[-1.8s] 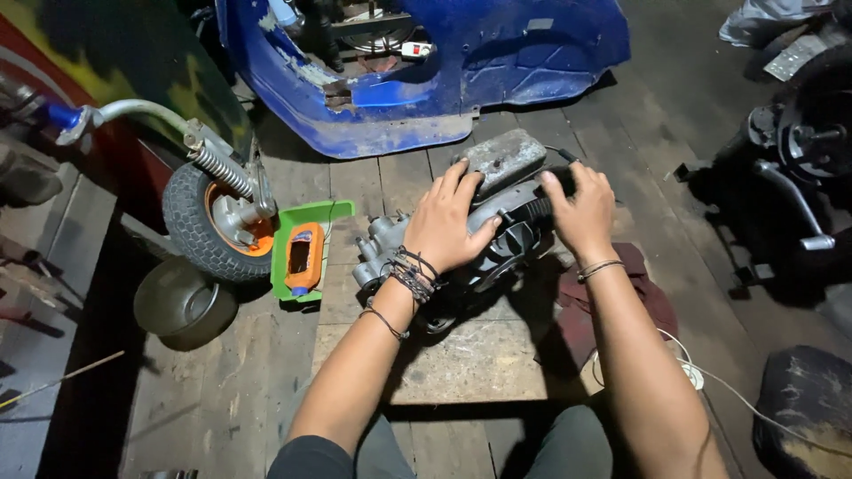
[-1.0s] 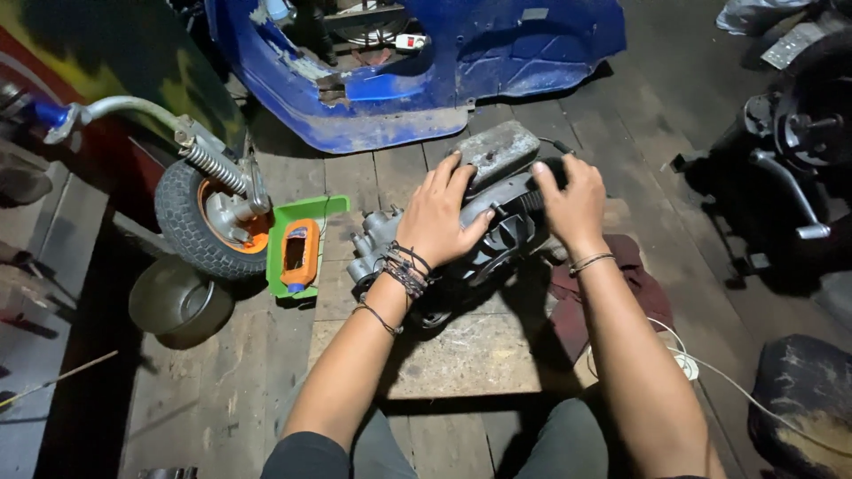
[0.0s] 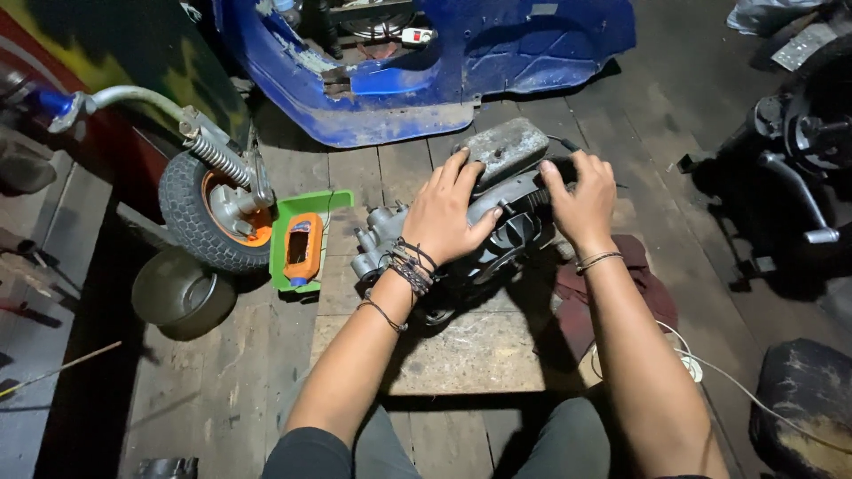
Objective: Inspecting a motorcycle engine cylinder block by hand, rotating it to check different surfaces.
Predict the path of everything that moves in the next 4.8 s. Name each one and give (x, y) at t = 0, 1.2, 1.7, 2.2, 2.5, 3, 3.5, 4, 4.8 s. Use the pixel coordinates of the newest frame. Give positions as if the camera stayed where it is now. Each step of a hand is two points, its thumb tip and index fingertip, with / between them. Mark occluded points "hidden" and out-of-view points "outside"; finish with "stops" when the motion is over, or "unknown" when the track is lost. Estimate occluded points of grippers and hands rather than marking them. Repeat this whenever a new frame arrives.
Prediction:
small dark piece of sandpaper: (563, 170) (550, 172) (545, 173) (543, 175) (542, 175) (523, 181) (562, 164) (529, 175) (512, 187)
right hand: (541, 166)/(562, 171) (527, 170)/(552, 172) (522, 174)/(546, 170) (519, 174)/(546, 172) (519, 174)/(544, 170) (502, 185)/(526, 172) (545, 160)/(556, 168) (509, 180)/(530, 172) (493, 198)/(514, 180)

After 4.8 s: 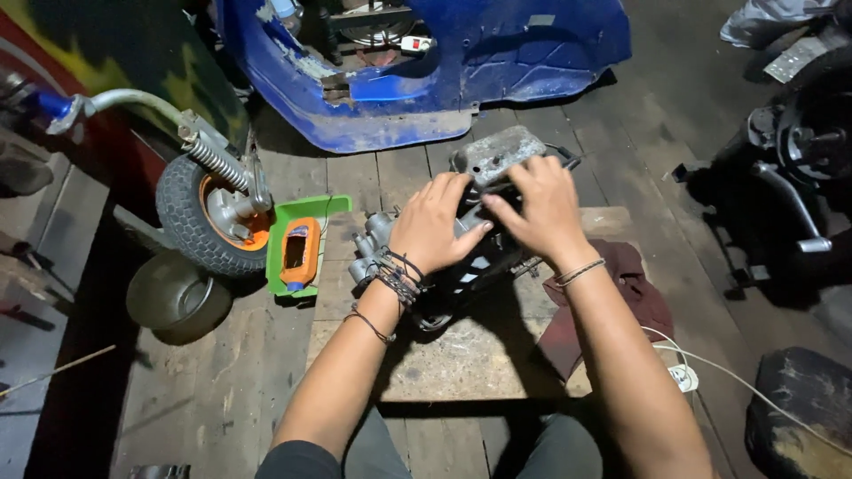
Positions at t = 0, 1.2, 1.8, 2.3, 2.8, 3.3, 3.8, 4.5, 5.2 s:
small dark piece of sandpaper: (507, 194) (490, 213) (506, 199) (481, 225) (508, 204) (501, 210) (510, 204) stops
left hand: (481, 229)/(467, 177) (475, 229)/(469, 178) (476, 233)/(471, 176) (468, 229)/(472, 176) (478, 234)/(471, 176) (472, 233)/(469, 177) (458, 223)/(463, 196) (452, 215)/(465, 202) (458, 225)/(459, 193)
right hand: (488, 204)/(510, 187) (474, 224)/(488, 205) (491, 208)/(507, 191) (463, 229)/(483, 210) (492, 213)/(508, 194) (484, 219)/(498, 196) (491, 211)/(508, 193) stops

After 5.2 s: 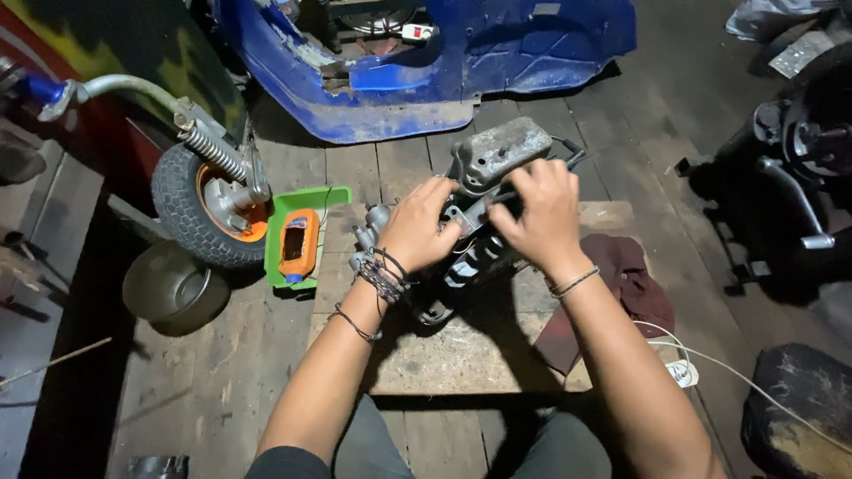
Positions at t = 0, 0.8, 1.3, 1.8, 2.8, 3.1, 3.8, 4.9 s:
small dark piece of sandpaper: (510, 202) (513, 196) (487, 218) (507, 201) (498, 203) (496, 208) (500, 208) (521, 193)
left hand: (458, 222)/(459, 190) (458, 227)/(460, 187) (456, 228)/(461, 190) (459, 228)/(462, 191) (442, 224)/(462, 194) (439, 220)/(461, 193) (438, 220)/(460, 194) (456, 221)/(460, 196)
right hand: (491, 210)/(509, 188) (493, 203)/(512, 182) (467, 224)/(490, 203) (489, 206)/(507, 186) (484, 209)/(503, 188) (481, 214)/(501, 193) (484, 216)/(503, 191) (501, 204)/(520, 183)

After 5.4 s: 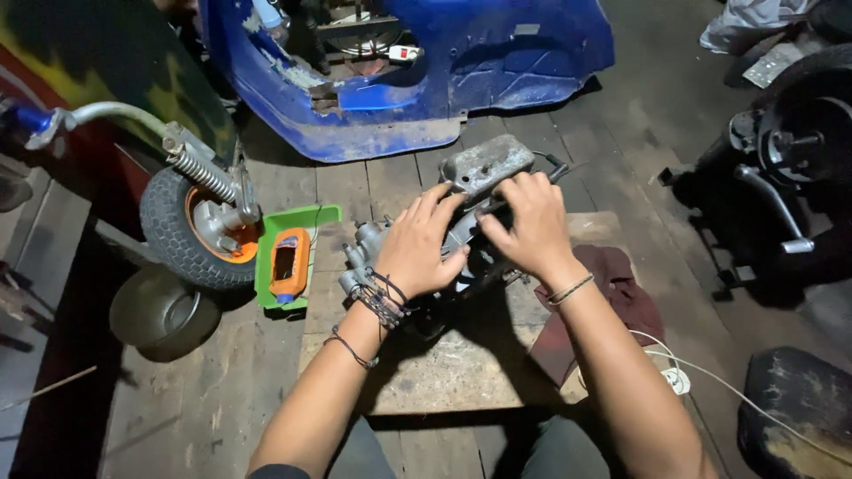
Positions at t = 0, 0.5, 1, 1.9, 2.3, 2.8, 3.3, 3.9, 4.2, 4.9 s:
small dark piece of sandpaper: (499, 212) (500, 209) (504, 207) (513, 201) (513, 204) (519, 201) (508, 206) stops
right hand: (480, 222)/(496, 201) (481, 218)/(497, 197) (487, 214)/(502, 192) (495, 210)/(510, 190) (496, 212)/(511, 193) (502, 209)/(517, 191) (489, 215)/(507, 195) stops

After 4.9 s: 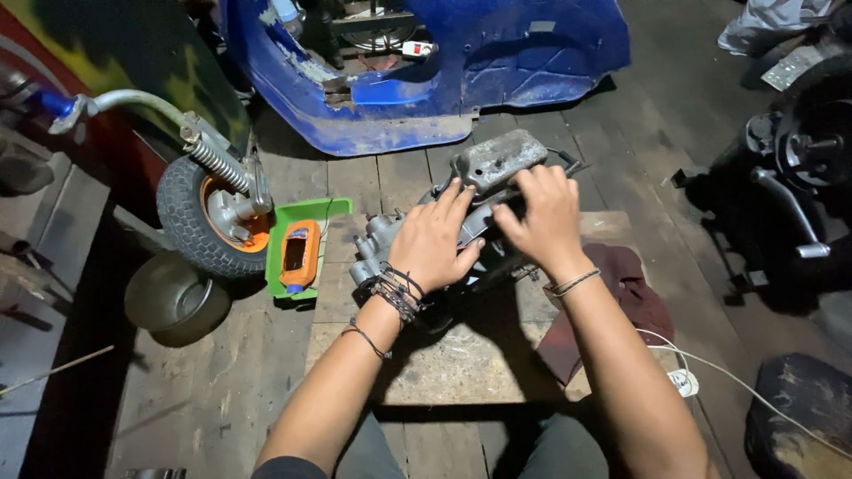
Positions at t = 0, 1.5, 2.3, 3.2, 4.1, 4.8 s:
small dark piece of sandpaper: (514, 204) (522, 199) (489, 217) (510, 206) (488, 221) (523, 198)
right hand: (495, 210)/(513, 189) (500, 206)/(519, 187) (472, 223)/(491, 202) (492, 215)/(506, 190) (472, 227)/(491, 206) (505, 207)/(520, 189)

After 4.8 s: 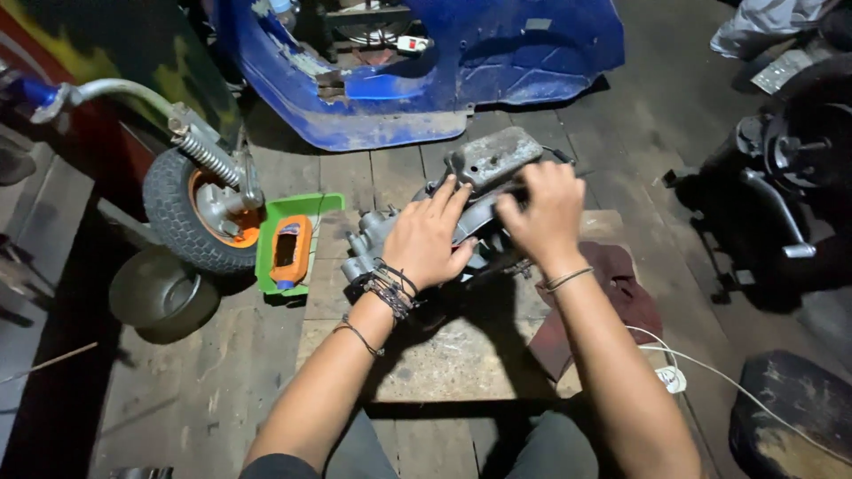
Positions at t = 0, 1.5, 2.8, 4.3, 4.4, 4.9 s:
small dark piece of sandpaper: (519, 194) (490, 216) (500, 215) (492, 217) (514, 195) (584, 149)
left hand: (467, 244)/(465, 185) (463, 243)/(467, 186) (465, 251)/(461, 207) stops
right hand: (501, 203)/(516, 185) (471, 222)/(487, 200) (481, 219)/(498, 198) (471, 221)/(489, 203) (495, 201)/(512, 181) (577, 159)/(595, 144)

